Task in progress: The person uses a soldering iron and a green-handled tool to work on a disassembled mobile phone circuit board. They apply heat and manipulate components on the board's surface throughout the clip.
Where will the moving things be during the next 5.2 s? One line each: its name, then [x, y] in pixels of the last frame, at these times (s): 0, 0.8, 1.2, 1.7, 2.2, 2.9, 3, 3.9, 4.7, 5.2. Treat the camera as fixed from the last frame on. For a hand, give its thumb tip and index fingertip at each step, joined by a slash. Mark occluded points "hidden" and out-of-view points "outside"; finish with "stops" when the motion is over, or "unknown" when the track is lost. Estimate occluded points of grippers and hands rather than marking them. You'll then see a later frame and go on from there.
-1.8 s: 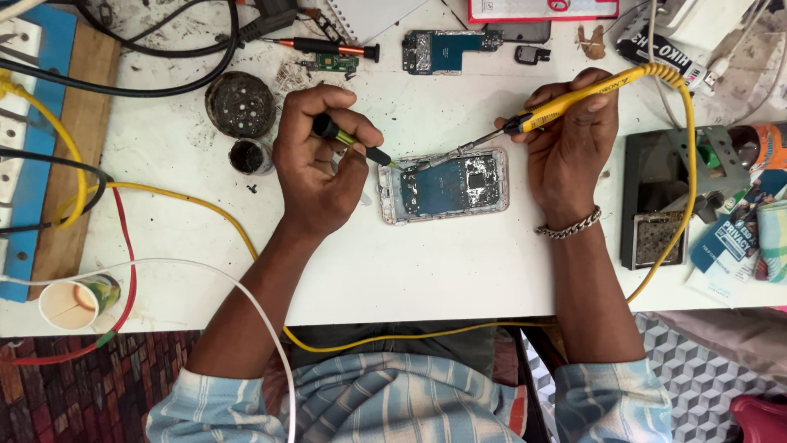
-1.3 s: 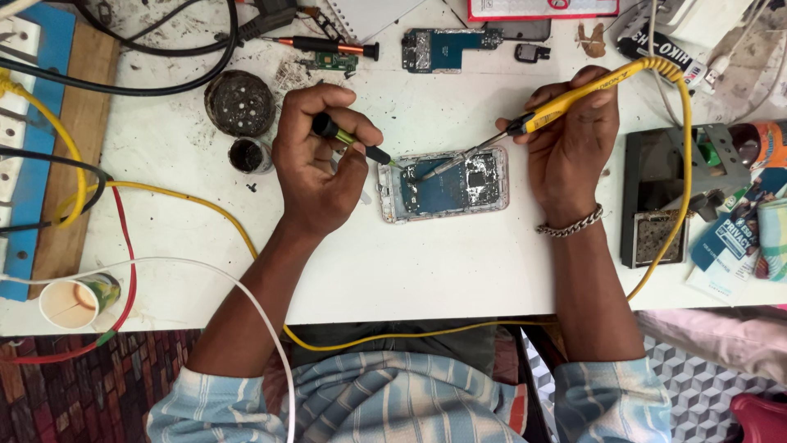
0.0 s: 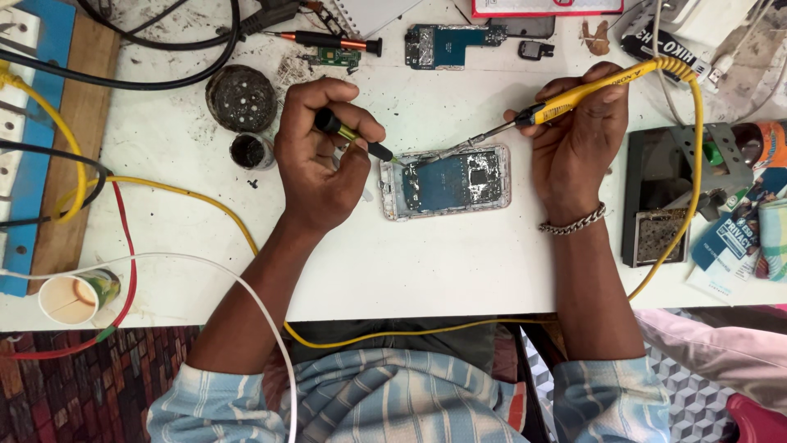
yellow soldering iron: [548, 110] [546, 110] [546, 112] [544, 111] [547, 110] [544, 107] [544, 107] [591, 108] [600, 116] [616, 121]
green and black screwdriver: [358, 139] [358, 140] [358, 142] [358, 142] [358, 140] [357, 137] [358, 136] [360, 115] [348, 137] [354, 130]
left hand: [358, 138]/[348, 101] [356, 138]/[348, 101] [355, 139]/[346, 99] [353, 139]/[346, 98] [352, 141]/[347, 93] [353, 135]/[344, 92] [352, 135]/[345, 91] [354, 110]/[301, 58] [329, 88]/[332, 49] [324, 87]/[332, 71]
right hand: [624, 89]/[584, 85] [620, 87]/[581, 86] [617, 90]/[582, 85] [613, 93]/[581, 85] [619, 91]/[585, 82] [614, 90]/[582, 84] [614, 92]/[582, 82] [677, 89]/[624, 80] [690, 89]/[635, 71] [707, 103]/[645, 79]

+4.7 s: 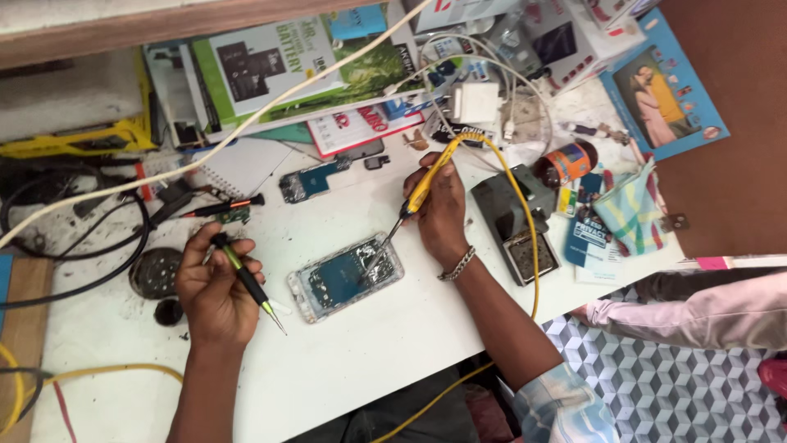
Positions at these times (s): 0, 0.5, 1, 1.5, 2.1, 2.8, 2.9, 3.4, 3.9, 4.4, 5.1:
yellow soldering iron: [417, 197] [426, 196] [427, 191] [413, 192] [413, 177] [399, 184] [396, 183] [390, 184] stops
green and black screwdriver: [248, 281] [253, 274] [324, 321] [269, 234] [249, 244] [251, 249] [254, 248] stops
left hand: [220, 254]/[218, 229] [217, 254]/[223, 243] [242, 329]/[232, 290] [239, 225]/[227, 197] [221, 228]/[219, 204] [213, 229]/[219, 209] [218, 228]/[224, 210] [235, 225]/[235, 208] stops
right hand: [450, 163]/[422, 165] [461, 166]/[430, 167] [463, 161]/[435, 160] [450, 169]/[423, 166] [449, 144]/[424, 148] [433, 145]/[410, 153] [430, 146]/[408, 154] [422, 148]/[401, 156] stops

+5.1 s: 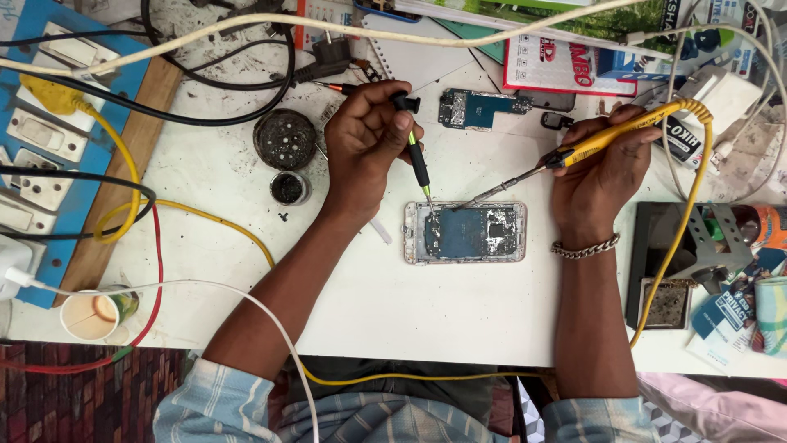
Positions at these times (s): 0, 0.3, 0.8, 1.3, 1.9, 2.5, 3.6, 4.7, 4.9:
yellow soldering iron: [575, 151] [588, 149] [588, 152] [608, 158] [605, 161] [604, 159] [601, 161] [595, 168] [595, 170]
green and black screwdriver: [414, 150] [414, 152] [414, 150] [413, 152] [414, 154] [423, 159] [447, 195] stops
left hand: [409, 114]/[406, 90] [410, 114]/[407, 91] [406, 113]/[408, 90] [404, 112]/[406, 91] [410, 118]/[409, 94] [422, 129]/[420, 102] [456, 179]/[455, 147] stops
right hand: [663, 134]/[612, 125] [667, 132]/[622, 126] [676, 132]/[624, 123] [697, 129]/[642, 127] [698, 131]/[644, 127] [695, 132]/[641, 125] [689, 130]/[639, 125] [684, 131]/[630, 133] [681, 131]/[631, 130]

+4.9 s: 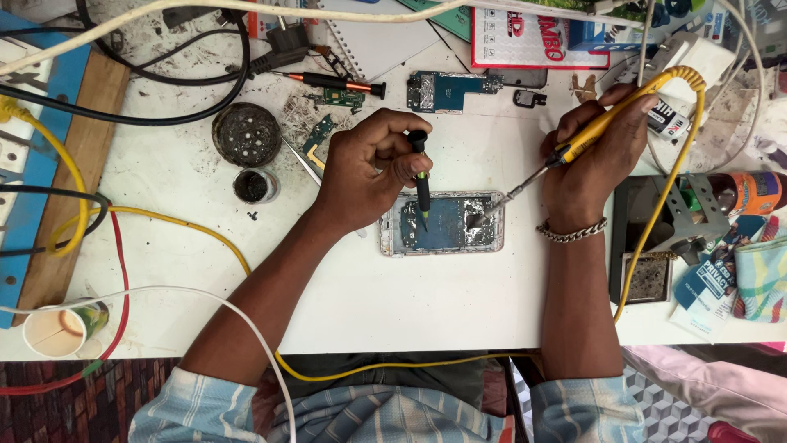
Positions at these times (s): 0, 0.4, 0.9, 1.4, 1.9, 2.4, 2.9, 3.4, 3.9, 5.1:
yellow soldering iron: [574, 145] [578, 144] [584, 139] [581, 138] [579, 139] [573, 142] [583, 137] [588, 140] [579, 151] [611, 148]
green and black screwdriver: [422, 183] [421, 182] [421, 181] [419, 180] [420, 181] [420, 178] [419, 182] [415, 172] [387, 149] [350, 120]
left hand: [428, 163]/[425, 129] [427, 164]/[424, 129] [427, 162]/[425, 128] [426, 163]/[424, 128] [427, 162]/[423, 128] [429, 159]/[424, 125] [425, 156]/[423, 122] [411, 146]/[410, 113] [361, 118]/[363, 86] [330, 93]/[337, 58]
right hand: [661, 99]/[610, 101] [664, 100]/[614, 101] [674, 100]/[621, 99] [671, 101]/[620, 96] [668, 99]/[616, 96] [658, 96]/[607, 99] [668, 99]/[617, 95] [677, 105]/[623, 98] [665, 122]/[611, 110] [688, 124]/[635, 110]

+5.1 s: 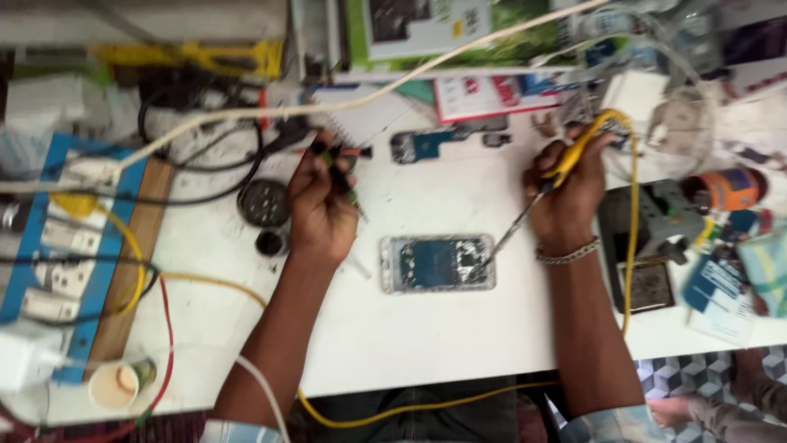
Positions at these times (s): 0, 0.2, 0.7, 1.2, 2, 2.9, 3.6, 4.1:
yellow soldering iron: [561, 169] [550, 165] [533, 167] [533, 162] [554, 157] [566, 176] [583, 190] [584, 194]
green and black screwdriver: [341, 181] [344, 178] [347, 177] [359, 176] [376, 206] [344, 171] [330, 192] [319, 169]
left hand: [322, 164]/[325, 140] [324, 157]/[327, 126] [333, 160]/[327, 120] [339, 162]/[346, 146] [354, 186]/[370, 165] [328, 154]/[333, 143] [310, 150]/[332, 153] [294, 166]/[302, 159]
right hand: [613, 137]/[570, 136] [600, 134]/[560, 133] [588, 129]/[549, 137] [589, 124]/[550, 129] [620, 123]/[574, 119] [615, 142]/[591, 138] [631, 159]/[601, 157] [631, 181]/[609, 167]

